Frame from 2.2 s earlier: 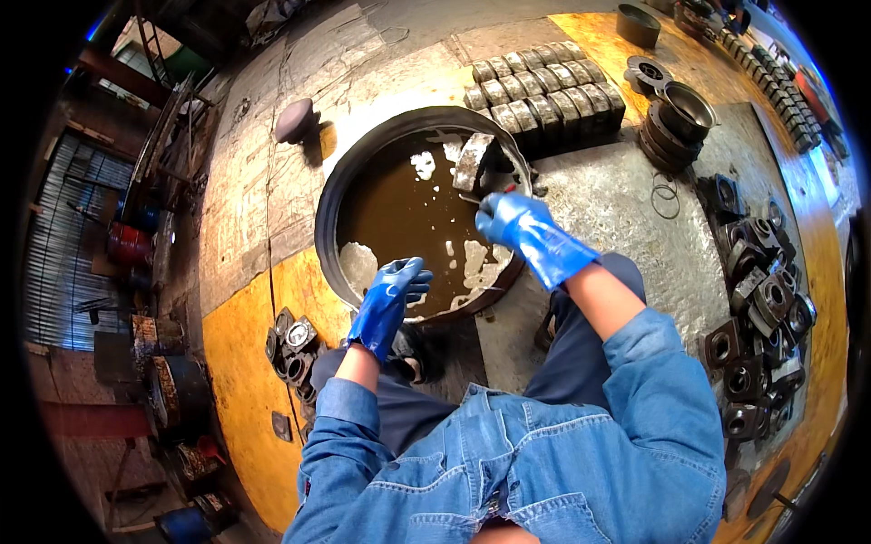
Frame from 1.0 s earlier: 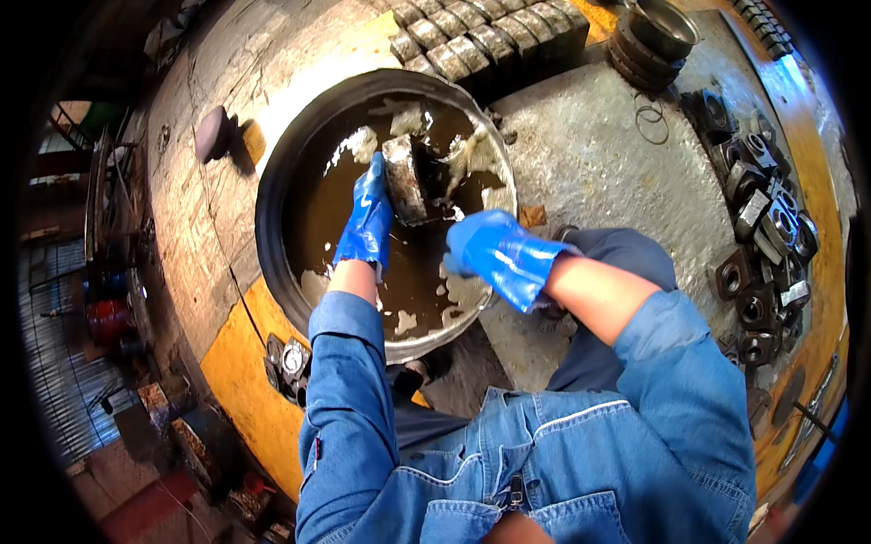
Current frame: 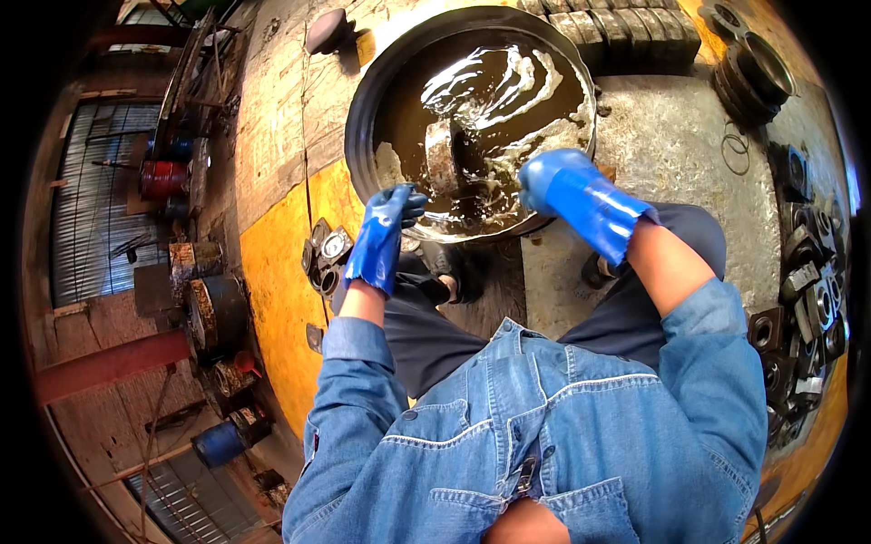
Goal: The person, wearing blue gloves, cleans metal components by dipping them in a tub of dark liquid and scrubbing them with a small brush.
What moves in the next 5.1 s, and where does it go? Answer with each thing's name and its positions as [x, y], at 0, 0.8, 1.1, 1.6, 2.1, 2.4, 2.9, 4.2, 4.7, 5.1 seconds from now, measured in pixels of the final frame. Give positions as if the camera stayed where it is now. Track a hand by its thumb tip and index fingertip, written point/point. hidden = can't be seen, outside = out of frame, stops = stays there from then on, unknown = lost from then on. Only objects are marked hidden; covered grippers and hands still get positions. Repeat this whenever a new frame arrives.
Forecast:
square metal bearing housing: [445, 159] [445, 159] [451, 138] [451, 145] [422, 163] [414, 163] [417, 163] [420, 163] [423, 159] [413, 165]
thin bent metal scraper: hidden [463, 164] [501, 109] [486, 154] [481, 169] [483, 167] [479, 170] [481, 185] [500, 188] [526, 205]
left hand: [404, 183]/[412, 188] [432, 147]/[452, 153] [465, 153]/[424, 149] [462, 173]/[435, 169] [431, 176]/[408, 171] [426, 181]/[415, 178] [435, 183]/[415, 178] [435, 181]/[415, 174] [435, 180]/[416, 174] [436, 177]/[423, 177]
right hand: [537, 198]/[538, 190] [502, 173]/[495, 158] [529, 124]/[531, 127] [519, 176]/[518, 166] [502, 184]/[502, 179] [499, 179]/[502, 176] [500, 178]/[502, 172] [505, 188]/[508, 189] [515, 198]/[520, 197] [543, 200]/[548, 198]

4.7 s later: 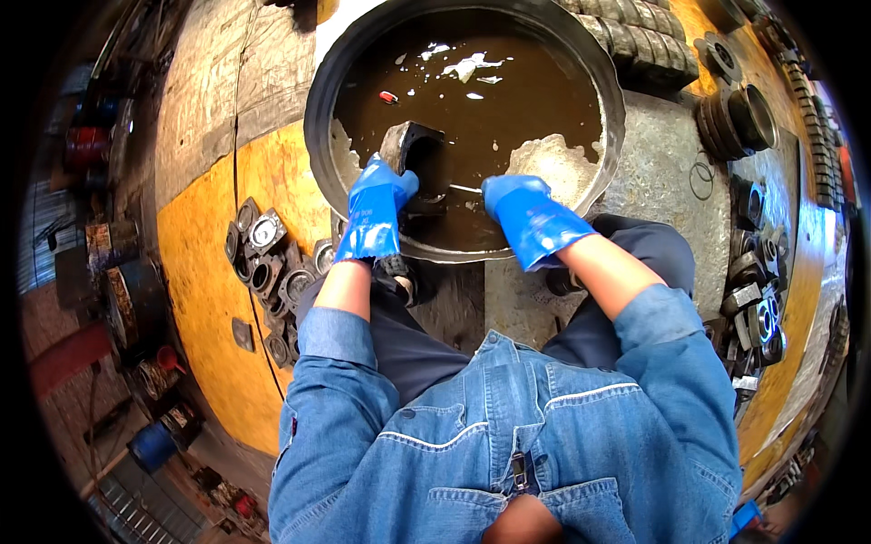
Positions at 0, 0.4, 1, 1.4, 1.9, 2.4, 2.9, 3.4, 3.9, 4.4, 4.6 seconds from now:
square metal bearing housing: [414, 160] [411, 159] [415, 150] [409, 163] [409, 162] [404, 165] [395, 167] [402, 172] [405, 169] [399, 172] [398, 174]
thin bent metal scraper: [468, 189] [501, 210] [557, 329] stops
small brush with red-tipped handle: [391, 99] [391, 99] [391, 99] [380, 91] [453, 106] [446, 112] [444, 126] [445, 119] [419, 197] [488, 164] [454, 131]
left hand: [405, 178]/[378, 167] [407, 175]/[386, 172] [413, 179]/[389, 171] [422, 189]/[381, 172] [411, 179]/[392, 169] [405, 186]/[394, 170] [400, 188]/[389, 174] [378, 157]/[381, 161] [363, 170]/[368, 143] [360, 172]/[370, 148] [374, 164]/[380, 148]
right hand: [496, 208]/[497, 205] [533, 217]/[534, 213] [469, 133]/[485, 106] [397, 104]/[414, 88] [465, 87]/[459, 95] [442, 111]/[433, 114] [451, 113]/[447, 122] [469, 99]/[452, 106] [418, 179]/[414, 193] [488, 142]/[484, 163] [492, 109]/[476, 110]

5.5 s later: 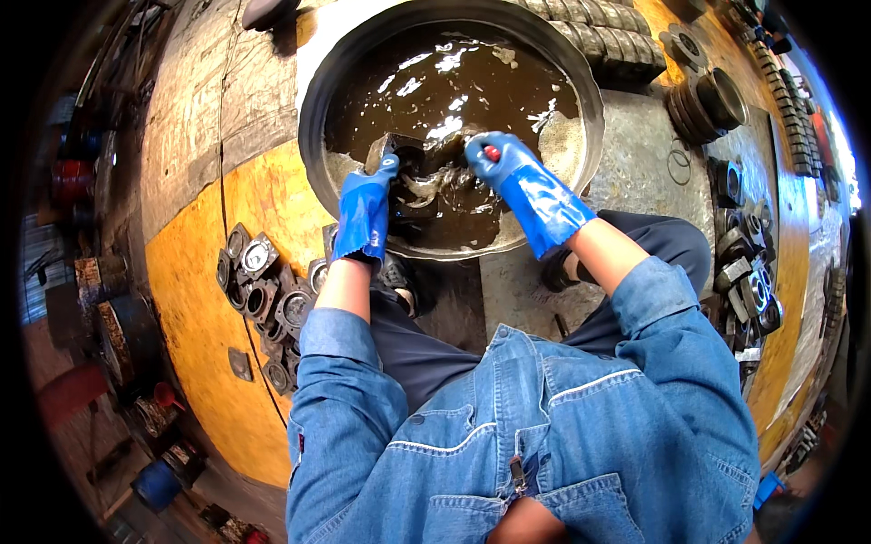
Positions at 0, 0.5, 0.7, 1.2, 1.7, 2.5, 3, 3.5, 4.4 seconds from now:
small brush with red-tipped handle: [475, 154] [472, 148] [458, 185] [410, 169] [430, 167] [402, 173] [396, 166] [402, 160] [405, 149]
left hand: [395, 155]/[385, 172] [402, 149]/[386, 163] [388, 144]/[379, 164] [374, 144]/[380, 163] [363, 161]/[362, 158] [362, 165]/[369, 166] [370, 151]/[384, 164] [367, 151]/[382, 163] [365, 157]/[380, 161]
right hand: [472, 149]/[473, 154] [459, 141]/[455, 158] [450, 184]/[456, 195] [408, 189]/[410, 179] [428, 164]/[415, 160] [405, 189]/[405, 188] [402, 193]/[408, 190] [410, 180]/[408, 178] [411, 174]/[405, 165]

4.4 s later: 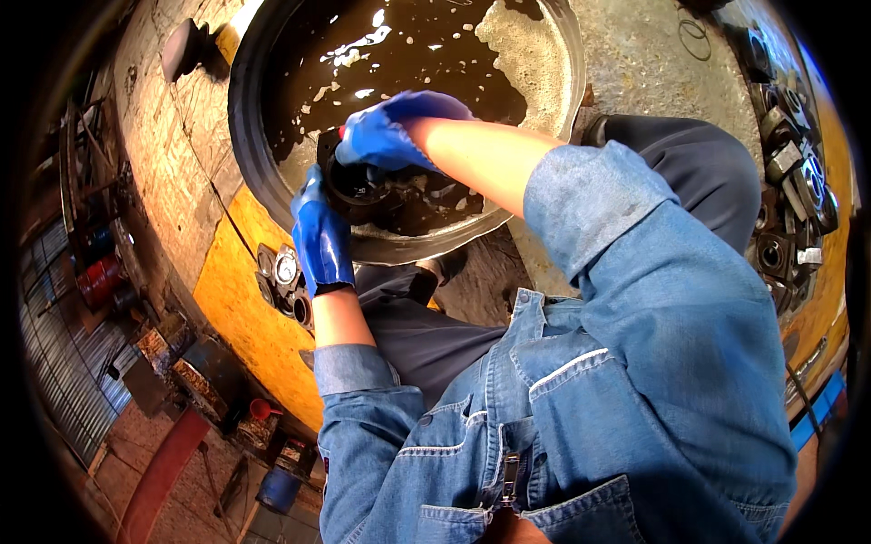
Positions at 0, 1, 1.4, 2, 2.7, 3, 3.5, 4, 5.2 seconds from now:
small brush with red-tipped handle: [348, 143] [348, 169] [363, 155] [344, 135] [349, 149] [352, 155] [370, 152] hidden [364, 149]
right hand: [365, 167]/[358, 156] [391, 190]/[381, 185] [386, 123]/[377, 132] [356, 156]/[360, 151] [382, 186]/[380, 176] [355, 178]/[365, 176] [364, 167]/[370, 133] [389, 177]/[385, 172] [361, 152]/[372, 134]

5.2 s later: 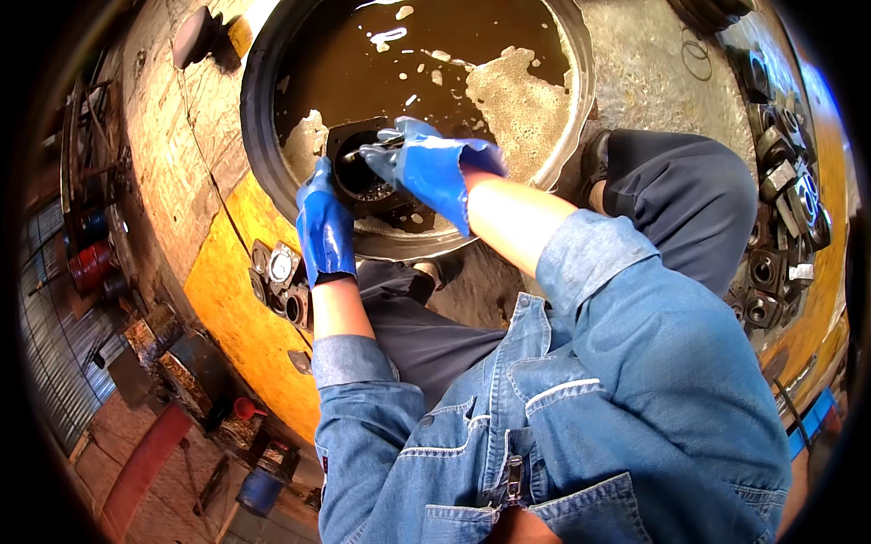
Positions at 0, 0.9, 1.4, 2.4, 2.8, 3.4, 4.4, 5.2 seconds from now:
square metal bearing housing: [362, 163] [358, 165] [362, 162] [359, 166] [356, 164] [374, 170] [373, 154] [376, 134]
small brush with red-tipped handle: [370, 150] [355, 173] [359, 167] [359, 177] [376, 174] [385, 157] [373, 139] [409, 113]
left hand: [320, 157]/[344, 159] [320, 161]/[339, 162] [323, 152]/[346, 152] [321, 157]/[346, 156] [326, 148]/[349, 150] [339, 145]/[355, 155] [346, 146]/[352, 159] [377, 129]/[370, 147]
right hand: [368, 152]/[379, 136] [384, 203]/[384, 188] [370, 176]/[376, 170] [396, 184]/[394, 174] [385, 176]/[382, 171] [393, 172]/[378, 159] [383, 161]/[397, 144] [409, 135]/[417, 126]

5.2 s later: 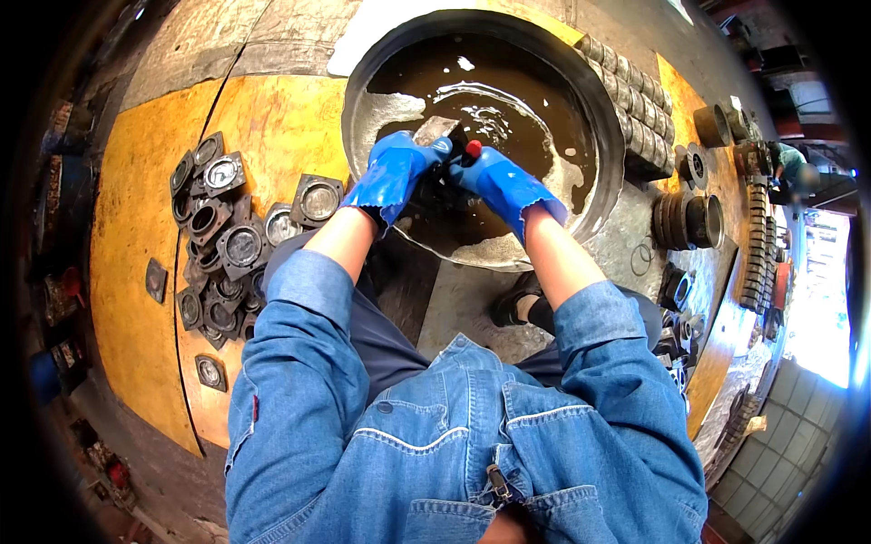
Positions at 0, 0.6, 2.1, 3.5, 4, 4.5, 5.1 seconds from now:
square metal bearing housing: [438, 147] [436, 148] [438, 146] [467, 164] [464, 170] [455, 175] [448, 181]
small brush with red-tipped handle: [465, 155] [460, 170] [476, 153] [534, 172] [510, 176] [529, 157] [508, 165]
left hand: [450, 146]/[417, 151] [447, 147]/[411, 152] [452, 145]/[416, 145] [448, 191]/[441, 155] [459, 176]/[442, 142] [421, 98]/[438, 116] [416, 95]/[431, 113]
right hand: [454, 168]/[458, 167] [456, 194]/[455, 178] [461, 168]/[467, 160] [542, 165]/[528, 161] [507, 169]/[494, 174] [532, 146]/[520, 144] [496, 160]/[498, 174]

